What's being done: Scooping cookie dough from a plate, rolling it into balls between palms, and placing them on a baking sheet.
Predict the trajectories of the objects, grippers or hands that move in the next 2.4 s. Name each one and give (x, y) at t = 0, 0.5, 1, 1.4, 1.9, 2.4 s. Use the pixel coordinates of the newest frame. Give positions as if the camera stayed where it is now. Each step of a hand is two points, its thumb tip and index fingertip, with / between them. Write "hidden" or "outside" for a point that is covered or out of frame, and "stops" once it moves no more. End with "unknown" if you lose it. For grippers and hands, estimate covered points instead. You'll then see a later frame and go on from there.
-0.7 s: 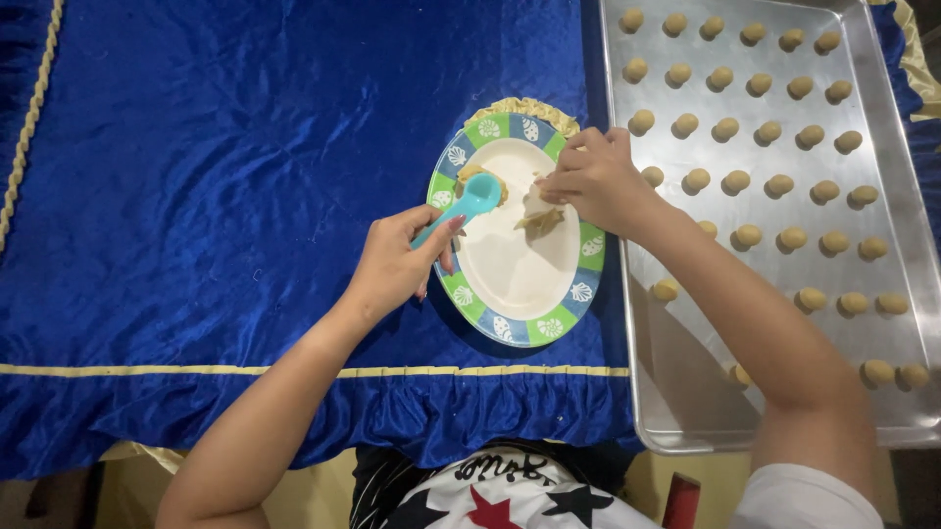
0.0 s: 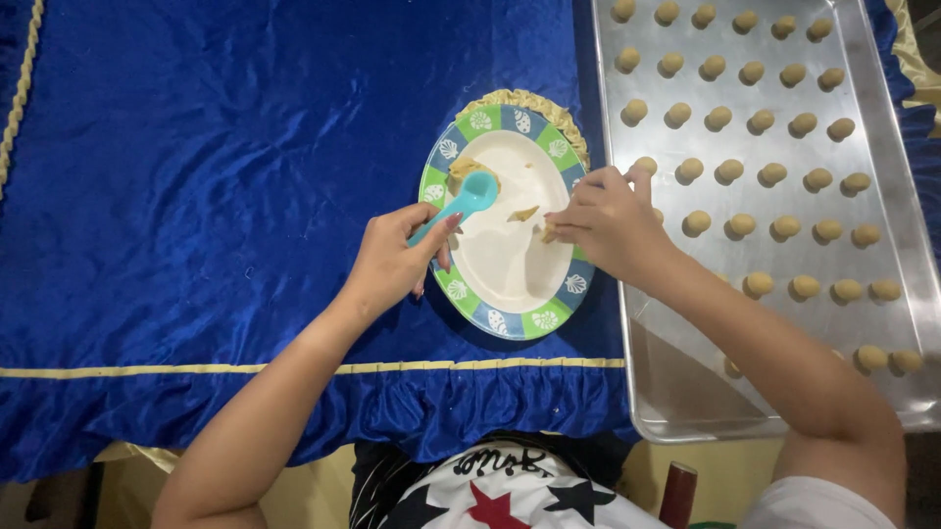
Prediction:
small piece of cookie dough: (550, 234) (540, 235) (541, 244) (544, 209) (538, 216) (549, 231)
right hand: (554, 226)/(557, 221) (537, 235)/(541, 244) (548, 246)/(549, 241) (547, 207)/(548, 205) (520, 149)/(526, 154) (549, 228)/(557, 227)

